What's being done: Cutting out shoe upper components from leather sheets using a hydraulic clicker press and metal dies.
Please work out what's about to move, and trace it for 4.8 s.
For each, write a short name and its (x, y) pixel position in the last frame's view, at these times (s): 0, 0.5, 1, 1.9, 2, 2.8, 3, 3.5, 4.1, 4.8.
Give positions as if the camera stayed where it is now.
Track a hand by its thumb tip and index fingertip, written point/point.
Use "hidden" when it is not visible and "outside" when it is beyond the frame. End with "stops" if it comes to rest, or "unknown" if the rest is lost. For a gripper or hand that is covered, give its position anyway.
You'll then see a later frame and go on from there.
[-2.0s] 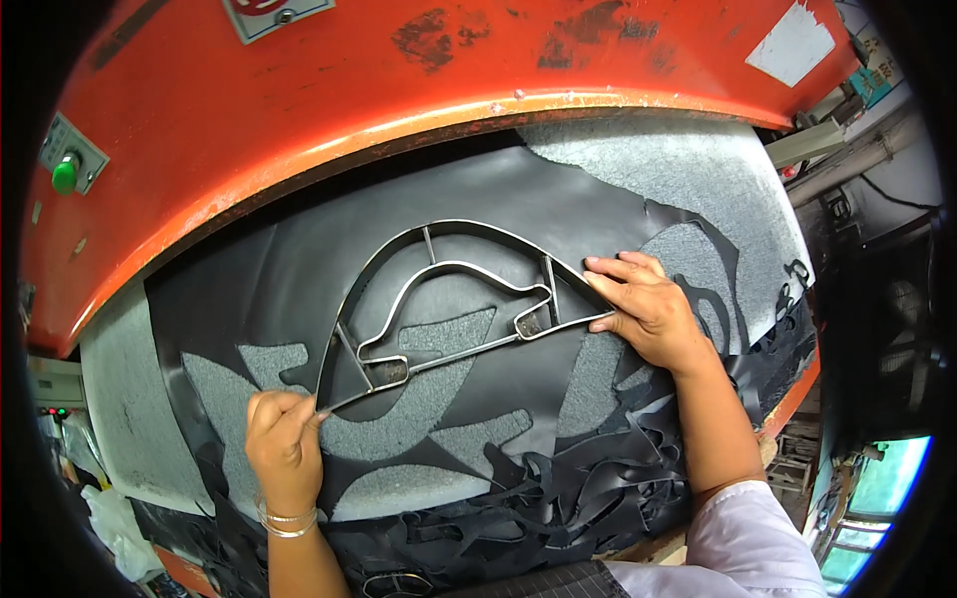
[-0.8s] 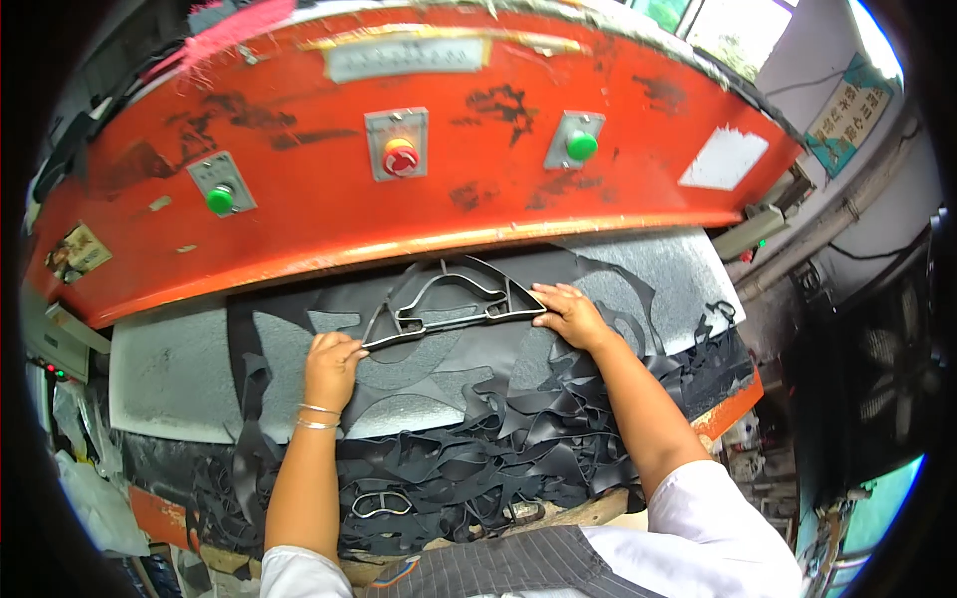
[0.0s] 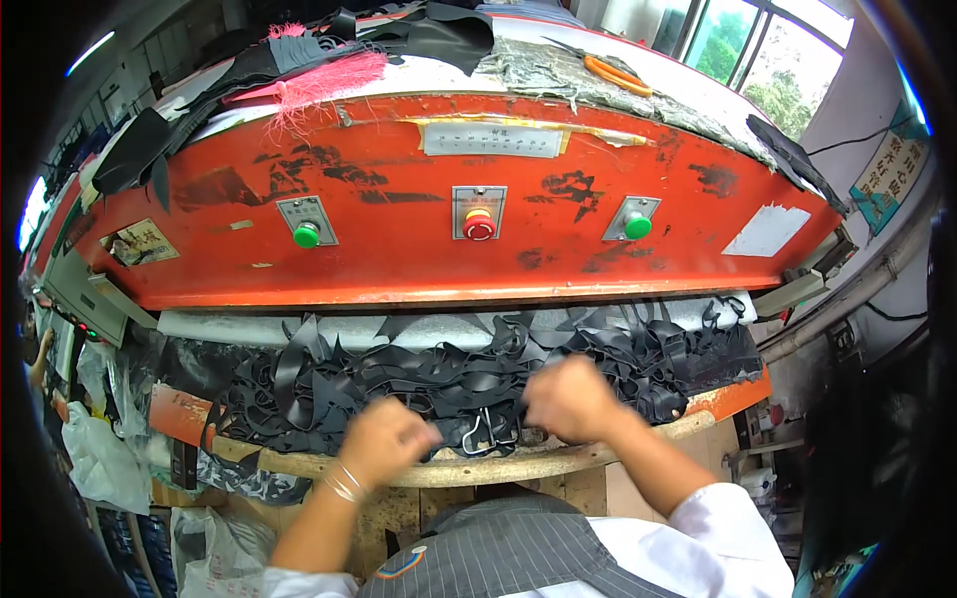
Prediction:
large arched metal cutting die: hidden hidden (492, 238) (640, 271) (616, 286) (594, 359) (555, 351) (460, 293) (546, 199) (531, 190)
black leather sheet with cutouts: (441, 321) (441, 321) (441, 321) (441, 321) (441, 321) (441, 321) (441, 321) (441, 321) (479, 257) (483, 252)
sliding press table with grey cutting board: (456, 351) (470, 361) (480, 319) stops
left hand: (430, 434)/(415, 424) (458, 484)/(453, 459) (416, 254)/(417, 239) (595, 301)/(572, 259) (614, 309)/(592, 274) (594, 353)/(557, 325) (551, 359)/(534, 326) (481, 338)/(474, 324) (311, 350)/(288, 329) (455, 217)/(447, 202)
right hand: (551, 417)/(540, 391) (508, 469)/(494, 447) (482, 280)/(489, 264) (640, 310)/(639, 301) (623, 333)/(629, 306) (595, 418)/(588, 329) (578, 412)/(566, 326) (505, 357)/(489, 290) (556, 236)/(564, 216) (533, 226)/(539, 203)

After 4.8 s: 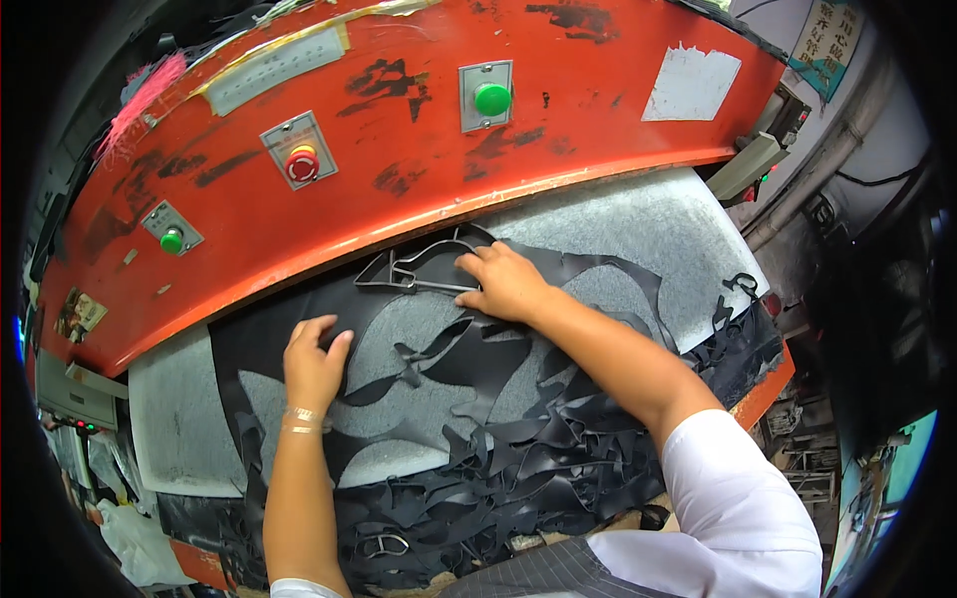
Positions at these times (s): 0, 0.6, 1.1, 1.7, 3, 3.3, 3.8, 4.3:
large arched metal cutting die: (434, 265) (468, 249) (462, 258) (474, 248) hidden hidden (496, 324) (435, 282)
black leather sheet with cutouts: (411, 344) (429, 358) stops
left hand: (345, 342)/(327, 322) (389, 289)/(363, 257) (394, 283)/(367, 253) (382, 282)/(352, 257) (340, 555)/(326, 557) outside (429, 527)/(418, 515) (365, 305)/(356, 281)
right hand: (460, 304)/(458, 263) (541, 325)/(523, 268) (541, 328)/(529, 276) (538, 320)/(526, 272) (526, 509)/(540, 489) (558, 589)/(541, 568) (552, 440)/(547, 415) (487, 307)/(499, 297)

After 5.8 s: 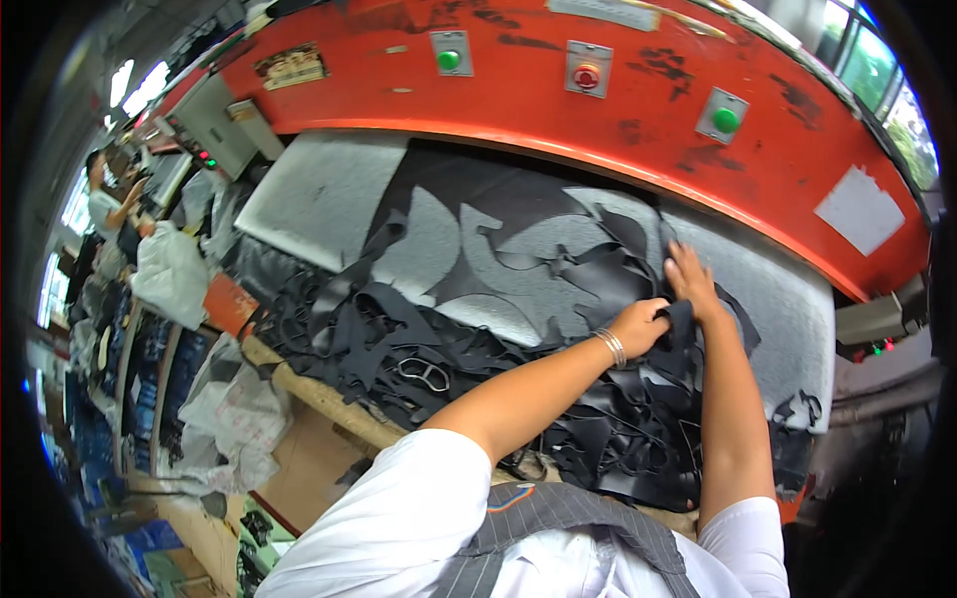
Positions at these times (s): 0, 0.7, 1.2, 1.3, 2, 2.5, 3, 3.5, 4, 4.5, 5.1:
small curved metal cutting die: (423, 372) (423, 372) (407, 358) (409, 358) (447, 271) (455, 276) (457, 276) (453, 278) (453, 278) (454, 278) (543, 264)
black leather sheet with cutouts: (531, 247) (505, 252) (506, 235) stops
cut black leather pieces: (676, 329) (365, 309) (252, 257) (259, 252) hidden hidden hidden hidden hidden hidden hidden
sliding press table with grey cutting board: (508, 306) (508, 306) (508, 306) (508, 306) (508, 306) (508, 306) (508, 306) (508, 306) (508, 306) (489, 319) (463, 307)
left hand: (665, 325)/(670, 320) (339, 301)/(332, 266) (256, 262)/(245, 241) (251, 269)/(239, 244) (411, 282)/(413, 249) (415, 275)/(413, 248) (415, 279)/(413, 252) (347, 176)/(345, 180) (348, 412)/(349, 408) (353, 419)/(352, 414) (356, 265)/(358, 245)
right hand: (667, 277)/(674, 251) (665, 285)/(679, 258) (397, 374)/(403, 339) (398, 372)/(402, 338) (446, 277)/(436, 242) (458, 276)/(465, 242) (456, 282)/(462, 249) (770, 228)/(802, 245) (481, 388)/(511, 369) (421, 316)/(421, 283) (476, 243)/(491, 231)

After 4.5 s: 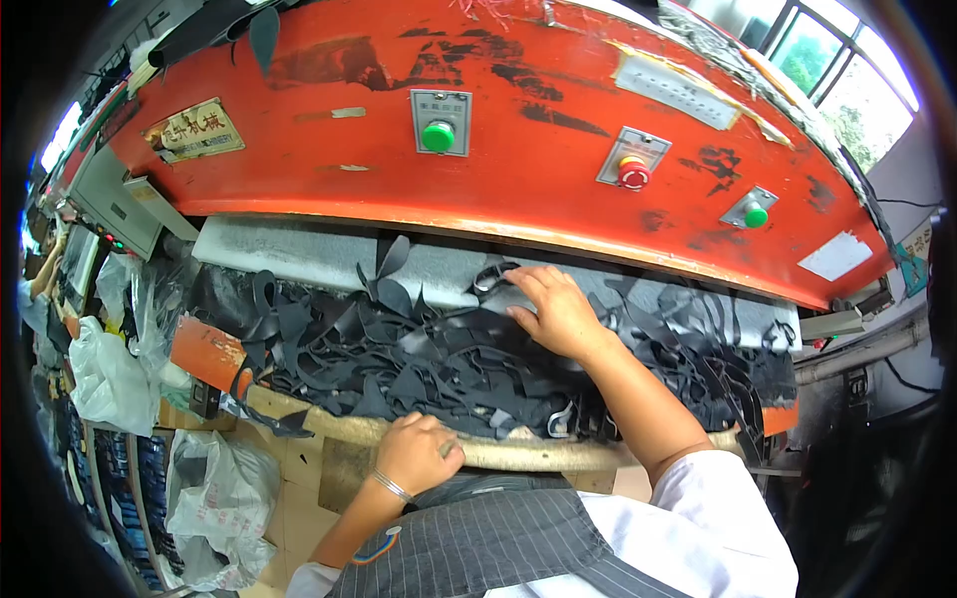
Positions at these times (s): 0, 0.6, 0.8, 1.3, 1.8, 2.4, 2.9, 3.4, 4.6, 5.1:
small curved metal cutting die: (495, 278) (584, 251) (504, 223) (404, 227) (409, 245) (396, 254) (396, 254) (396, 254) (411, 214) (403, 213)
black leather sheet with cutouts: (546, 284) (546, 284) (531, 230) (534, 238) (545, 262) stops
sliding press table with grey cutting board: (493, 321) (469, 314) stops
left hand: (456, 445)/(448, 441) (414, 275)/(410, 253) (437, 283)/(431, 246) (406, 292)/(402, 284) (417, 320)/(403, 298) (447, 310)/(447, 287) (463, 335)/(441, 345) (386, 423)/(373, 431) (385, 228)/(379, 184) (495, 135)/(475, 154)
right hand: (513, 313)/(509, 280) (545, 235)/(552, 224) (468, 205)/(478, 185) (378, 233)/(390, 199) (398, 265)/(391, 223) (653, 160)/(682, 142) (811, 242)/(818, 250) (401, 241)/(412, 223) (411, 245)/(415, 194) (788, 182)/(801, 200)

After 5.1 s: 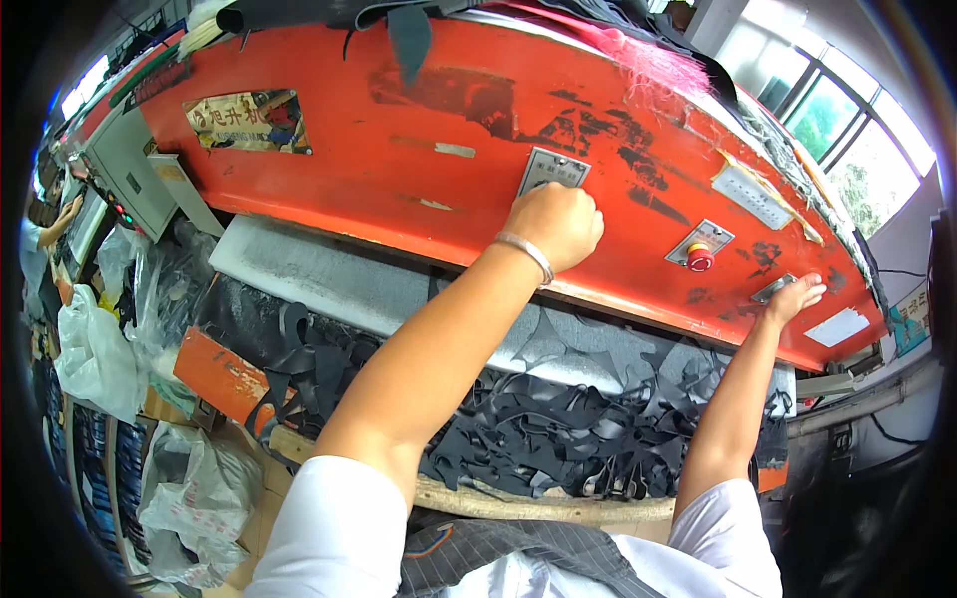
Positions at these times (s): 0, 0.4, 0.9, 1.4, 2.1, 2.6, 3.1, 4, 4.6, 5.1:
small curved metal cutting die: (464, 270) (461, 270) (456, 272) (457, 233) (454, 241) hidden hidden (670, 260) (670, 332) (663, 335)
sliding press table with grey cutting board: (493, 366) (487, 373) (484, 366) (488, 380) (488, 380) (488, 380) (512, 361) (585, 376) stops
left hand: (593, 223)/(569, 237) (433, 487)/(417, 489) (438, 467)/(422, 467) (440, 269)/(434, 233) (441, 243)/(430, 203) (524, 298)/(500, 308) (440, 476)/(425, 481) (641, 351)/(639, 329) (647, 343)/(648, 326) (642, 339)/(639, 327)
right hand: (812, 279)/(819, 290) (683, 340)/(699, 309) (469, 303)/(492, 276) (462, 253)/(475, 231) (538, 242)/(577, 208) (775, 278)/(792, 280) (411, 343)/(425, 314) (663, 272)/(665, 266) (667, 353)/(669, 322) (664, 358)/(668, 328)

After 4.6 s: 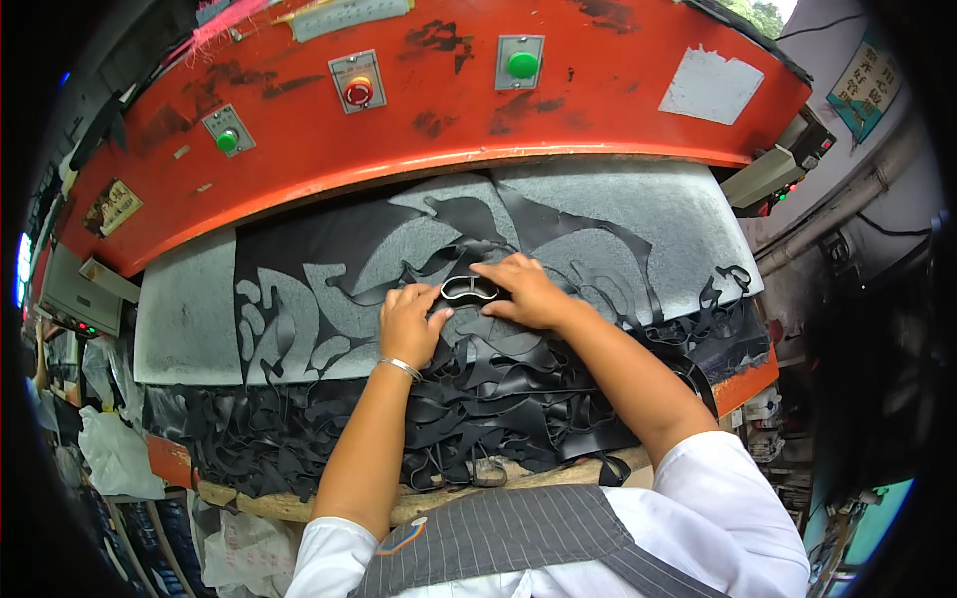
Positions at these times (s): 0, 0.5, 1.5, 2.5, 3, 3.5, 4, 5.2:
small curved metal cutting die: (470, 289) (469, 292) (508, 316) (508, 244) (470, 264) (452, 278) hidden (495, 249)
black leather sheet with cutouts: (419, 269) (419, 269) (419, 269) (434, 263) (429, 293) (429, 293) (429, 293) (428, 278)
sliding press table with grey cutting board: (456, 344) (456, 344) (446, 373) (452, 351) (452, 351) (452, 351) (435, 376) (448, 326)
left hand: (447, 311)/(440, 289) (444, 307)/(436, 292) (405, 517)/(399, 509) (430, 296)/(417, 295) (440, 296)/(430, 257) (198, 249)/(213, 251) (390, 510)/(384, 505) (483, 330)/(485, 295)
right hand: (489, 311)/(477, 271) (493, 316)/(481, 277) (516, 517)/(516, 486) (489, 270)/(500, 250) (479, 288)/(484, 250) (546, 224)/(577, 193) (500, 517)/(506, 488) (497, 278)/(505, 254)

